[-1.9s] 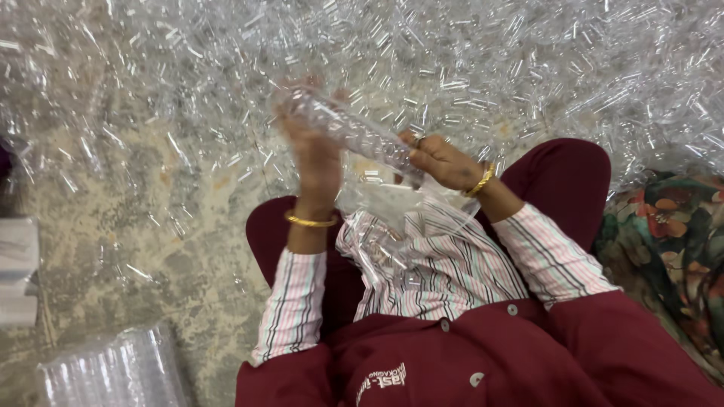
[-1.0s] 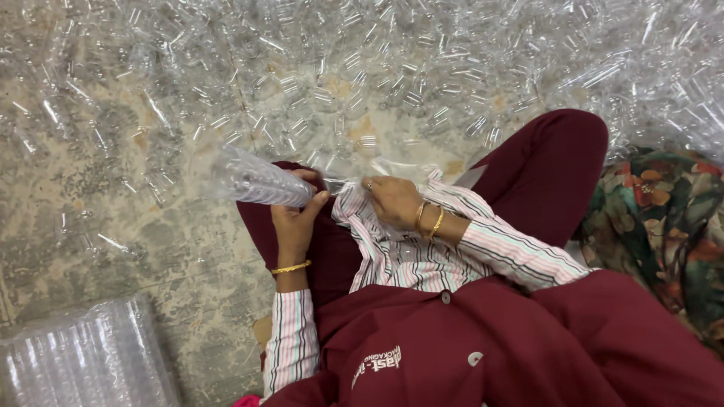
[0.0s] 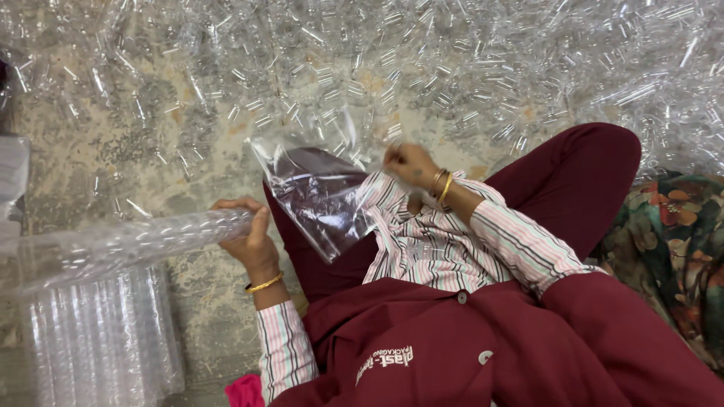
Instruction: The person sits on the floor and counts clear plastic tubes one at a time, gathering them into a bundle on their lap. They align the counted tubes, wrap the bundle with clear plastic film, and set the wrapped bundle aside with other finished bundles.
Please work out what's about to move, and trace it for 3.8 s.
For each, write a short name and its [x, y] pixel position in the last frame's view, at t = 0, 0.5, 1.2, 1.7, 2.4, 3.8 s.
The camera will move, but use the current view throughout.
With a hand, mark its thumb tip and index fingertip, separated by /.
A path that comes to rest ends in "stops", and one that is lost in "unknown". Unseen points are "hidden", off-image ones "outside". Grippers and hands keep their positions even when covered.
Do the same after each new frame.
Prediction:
clear plastic bag: [322, 187] [366, 129] [400, 126] [391, 99] [442, 110] [447, 59]
stack of clear plastic tubes: [147, 242] [151, 223] [293, 47] [254, 33] [266, 116] [392, 70]
left hand: [267, 208]/[236, 201] [281, 195]/[251, 189] [364, 122]/[349, 105] [353, 112]/[331, 95] [390, 140]/[367, 121] [376, 150]/[356, 128]
right hand: [388, 164]/[386, 159] [339, 169]/[342, 159] [436, 105]/[437, 105] [430, 126]/[431, 124] [436, 117]/[462, 129] [435, 137]/[392, 88]

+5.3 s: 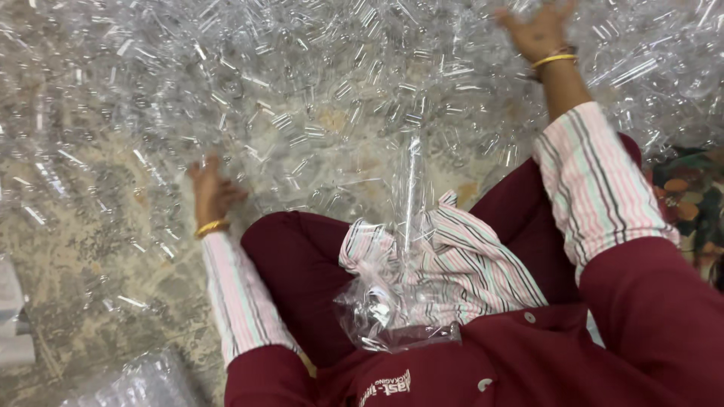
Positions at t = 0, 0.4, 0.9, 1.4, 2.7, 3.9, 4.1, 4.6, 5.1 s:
stack of clear plastic tubes: hidden hidden hidden [409, 133] [403, 98] [411, 121] [423, 104] [412, 100] [418, 96]
left hand: [213, 155]/[193, 162] [320, 130]/[291, 89] [396, 163]/[379, 117] [369, 153]/[365, 134] [391, 88]/[356, 47] [371, 135]/[370, 106] [360, 122]/[348, 82] [352, 98]/[326, 74] [362, 109]/[342, 73]

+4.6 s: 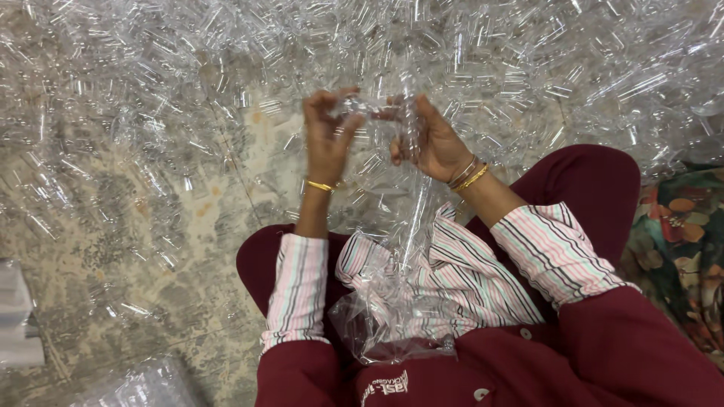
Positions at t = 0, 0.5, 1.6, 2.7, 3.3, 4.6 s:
clear plastic bag: [398, 271] [398, 271] [398, 271] [398, 271] [391, 261] [371, 259]
stack of clear plastic tubes: [407, 119] [415, 113] [392, 139] [331, 186] [266, 327] [405, 236]
left hand: [347, 116]/[319, 92] [357, 126]/[336, 91] [305, 115]/[263, 85] [248, 267]/[201, 215] [300, 331]/[280, 304] [335, 311]/[334, 292]
right hand: [431, 93]/[392, 99] [431, 94]/[397, 96] [405, 118]/[374, 127] [381, 228]/[378, 194] [387, 337]/[362, 331] [327, 357]/[280, 360]

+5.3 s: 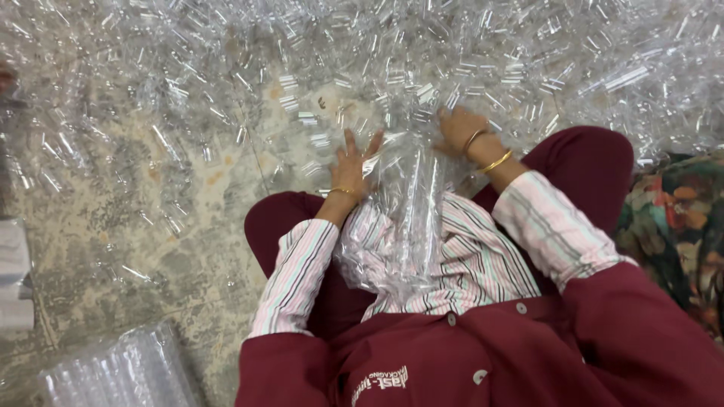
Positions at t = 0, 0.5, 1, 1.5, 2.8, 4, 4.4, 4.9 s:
stack of clear plastic tubes: hidden hidden [389, 109] [402, 92] [424, 91] [476, 38] [494, 41] [497, 29]
left hand: [374, 182]/[377, 133] [325, 102]/[314, 71] [375, 116]/[372, 82] [364, 108]/[329, 61] [352, 84]/[340, 86] [382, 52]/[396, 18] [400, 45]/[402, 11] [411, 87]/[421, 57]
right hand: [432, 143]/[438, 111] [446, 133]/[430, 99] [395, 142]/[415, 128] [423, 91]/[397, 78] [447, 63]/[407, 67] [509, 16]/[465, 21] [534, 12]/[478, 16] [534, 9]/[477, 15]

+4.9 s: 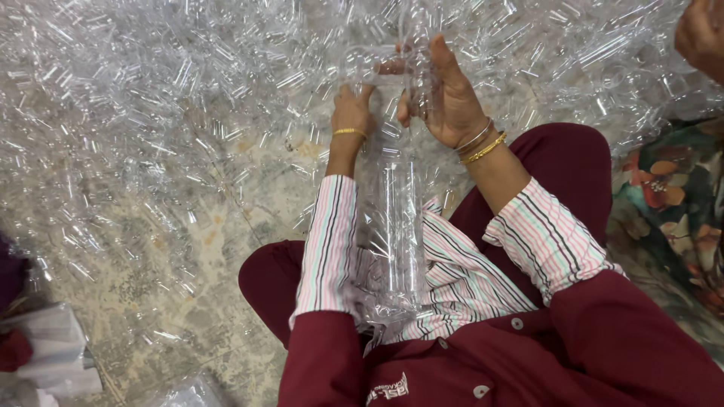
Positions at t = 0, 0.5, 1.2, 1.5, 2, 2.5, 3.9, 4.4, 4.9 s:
clear plastic bag: [391, 240] [391, 240] [391, 240] [391, 240] [391, 240] [391, 240] [391, 240] [377, 248] [361, 269]
stack of clear plastic tubes: [421, 62] [413, 63] [410, 78] [410, 79] [415, 74] [388, 105] [290, 253] [327, 313] [368, 234]
left hand: [371, 109]/[373, 77] [365, 135]/[367, 126] [378, 136]/[331, 83] [392, 163]/[367, 104] [343, 141]/[349, 114] [312, 111]/[279, 80] [305, 320]/[276, 294] [295, 377]/[274, 353] [362, 291]/[344, 271]
right hand: [450, 40]/[400, 48] [442, 43]/[394, 55] [435, 46]/[385, 66] [438, 50]/[389, 74] [446, 43]/[396, 64] [410, 79]/[370, 97] [324, 362]/[312, 376] [371, 293]/[336, 289] [338, 381]/[288, 362]

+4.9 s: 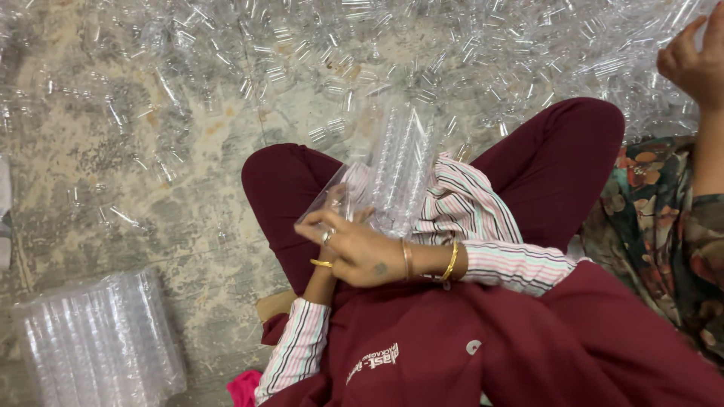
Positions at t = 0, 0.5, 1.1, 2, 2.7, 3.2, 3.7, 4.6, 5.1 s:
stack of clear plastic tubes: [378, 167] [386, 152] stops
stack of clear plastic tubes: hidden hidden hidden [435, 49] [431, 44] [413, 56] [412, 72] [439, 46] [402, 77]
left hand: [364, 210]/[350, 189] [306, 160]/[294, 133] [350, 126]/[338, 80] [358, 46]/[340, 34] [358, 54]/[349, 40] [378, 66]/[365, 46] [371, 57]/[363, 44] [413, 14]/outside [389, 77]/[404, 54]
right hand: [339, 259]/[298, 224] [434, 140]/[424, 127] [450, 117]/[440, 95] [419, 60]/[430, 21] [419, 55]/[424, 27] [411, 60]/[420, 56] [394, 91]/[393, 55] [449, 25]/[439, 28] [407, 98]/[413, 72]

